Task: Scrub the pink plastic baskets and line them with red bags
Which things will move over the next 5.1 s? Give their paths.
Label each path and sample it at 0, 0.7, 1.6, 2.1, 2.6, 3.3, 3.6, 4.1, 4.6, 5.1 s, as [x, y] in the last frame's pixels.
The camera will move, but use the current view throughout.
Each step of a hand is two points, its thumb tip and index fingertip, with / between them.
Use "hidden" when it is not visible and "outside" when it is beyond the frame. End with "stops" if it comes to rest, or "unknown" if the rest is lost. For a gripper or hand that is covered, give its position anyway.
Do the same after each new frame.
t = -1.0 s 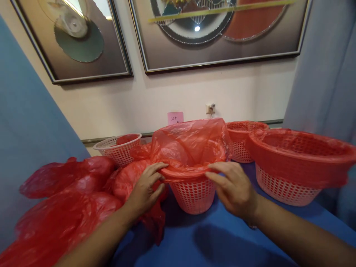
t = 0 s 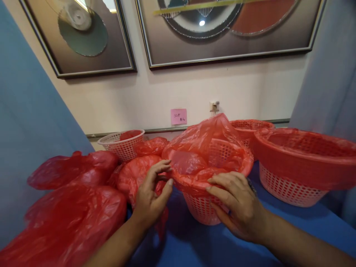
red plastic liner bag: [208, 156] [205, 161] [207, 163] [206, 164] [206, 166] [206, 163] [206, 163] [207, 166] [207, 164] [217, 173]
left hand: [170, 179]/[170, 166] [167, 175]/[165, 176] [168, 179]/[167, 178] [169, 182]/[168, 180] [171, 183]/[171, 179] [178, 200]/[178, 199] [183, 197]/[179, 200] [185, 198]/[183, 199] [177, 193]/[175, 191] [158, 175]/[162, 176]
right hand: [220, 201]/[210, 192] [226, 190]/[224, 184] [235, 188]/[242, 180] [251, 172]/[250, 164] [246, 165]/[244, 165] [249, 169]/[255, 178] [246, 172]/[251, 180] [242, 180]/[245, 187] [229, 210]/[220, 190] [253, 167]/[250, 156]

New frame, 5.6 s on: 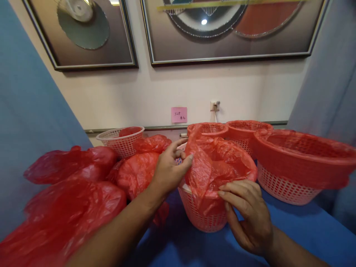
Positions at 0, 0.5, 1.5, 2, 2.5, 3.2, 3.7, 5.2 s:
pink perforated plastic basket: [210, 193] [208, 193] [211, 189] [211, 189] [212, 186] [209, 184] [199, 183] [202, 181]
red plastic liner bag: [217, 168] [211, 171] [212, 168] [213, 168] [213, 167] [211, 163] [203, 162] [203, 161]
left hand: [193, 156]/[187, 140] [175, 183]/[168, 178] [173, 180]/[167, 176] [176, 182]/[173, 178] [178, 183]/[175, 180] [178, 176]/[169, 168] [168, 169]/[184, 155] [170, 184]/[172, 183]
right hand: [231, 206]/[219, 197] [230, 204]/[220, 197] [238, 195]/[239, 195] [247, 192]/[249, 192] [222, 196]/[222, 197] [218, 193]/[208, 180] [213, 194]/[201, 179] [229, 199]/[220, 189]

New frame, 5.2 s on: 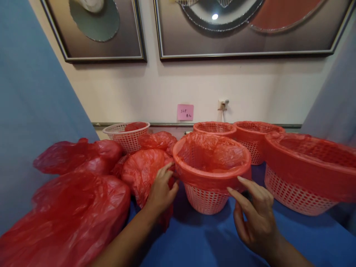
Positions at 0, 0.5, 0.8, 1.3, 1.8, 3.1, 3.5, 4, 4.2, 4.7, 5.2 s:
pink perforated plastic basket: [209, 181] [207, 183] [207, 183] [207, 183] [200, 182] [201, 180] [203, 180] [202, 176] [204, 175] [205, 167] [201, 165]
red plastic liner bag: [211, 160] [210, 161] [209, 162] [209, 163] [200, 162] [203, 165] [204, 164] [203, 160] [206, 159] [206, 152] [201, 149]
left hand: [175, 181]/[178, 181] [170, 151]/[171, 156] [177, 167]/[176, 168] [170, 158]/[171, 150] [179, 180]/[188, 178] [169, 159]/[171, 163] [171, 158]/[173, 161] [181, 178]/[179, 159] [188, 176]/[192, 159] [191, 169]/[192, 166] [184, 164]/[185, 163]
right hand: [239, 203]/[230, 192] [232, 181]/[223, 178] [237, 181]/[228, 178] [236, 180]/[227, 174] [218, 183]/[210, 154] [207, 160]/[209, 162] [215, 144]/[214, 142] [240, 165]/[237, 155] [238, 184]/[240, 172] [294, 175]/[304, 155] [250, 210]/[252, 186]

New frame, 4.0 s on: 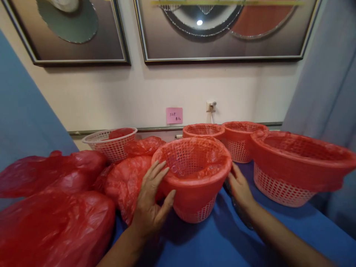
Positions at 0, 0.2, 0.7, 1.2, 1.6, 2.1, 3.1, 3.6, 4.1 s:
pink perforated plastic basket: [192, 184] [194, 183] [195, 174] [191, 173] [187, 146] [220, 159] [252, 160] [253, 163] [254, 168]
red plastic liner bag: [192, 167] [195, 166] [195, 158] [190, 156] [186, 133] [220, 143] [256, 143] [254, 145] [256, 152]
dark gray scouring cloth: [236, 206] [236, 206] [236, 206] [240, 196] [195, 214] [208, 225] stops
pink basket with red liner: [296, 168] [296, 168] [296, 168] [296, 168] [296, 168] [298, 163] outside outside outside
left hand: [170, 189]/[166, 169] [177, 187]/[180, 167] [180, 178]/[181, 175] [173, 174]/[173, 172] [166, 162]/[163, 158] [207, 163]/[206, 162] [252, 158]/[251, 157] [257, 161]/[255, 160] [224, 201]/[229, 193]
right hand: [230, 168]/[227, 158] [230, 187]/[231, 174] [280, 174]/[286, 154] [243, 212]/[244, 187] [193, 235]/[195, 202] [318, 160]/[317, 159] outside outside unknown

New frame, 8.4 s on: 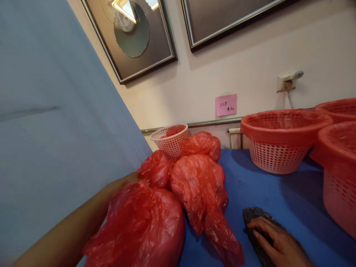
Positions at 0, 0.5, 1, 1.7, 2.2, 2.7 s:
dark gray scouring cloth: [261, 226] [260, 219] [261, 219] outside outside outside
pale pink perforated basket: [170, 141] [169, 136] [168, 132] [156, 102] [297, 190] [295, 234]
filled red plastic bag: [175, 132] [175, 130] [174, 127] [159, 88] [273, 163] [303, 244]
right hand: [253, 232]/[247, 231] [252, 230]/[245, 233] [251, 228]/[244, 230] [255, 227]/[247, 227] [305, 213]/[301, 195] unknown

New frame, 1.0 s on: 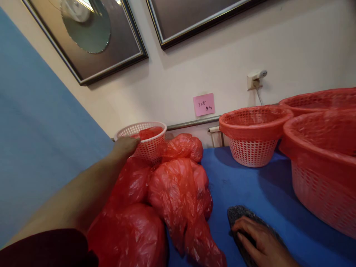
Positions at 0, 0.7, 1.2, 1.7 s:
dark gray scouring cloth: [245, 225] outside outside outside
pale pink perforated basket: [142, 141] [109, 110] [270, 227] [275, 261]
filled red plastic bag: [149, 135] [111, 93] [240, 190] outside
left hand: [141, 143]/[139, 147] [91, 121]/[90, 122] outside outside
right hand: [237, 234]/[231, 238] [240, 233]/[233, 234] [282, 212]/[277, 192] unknown

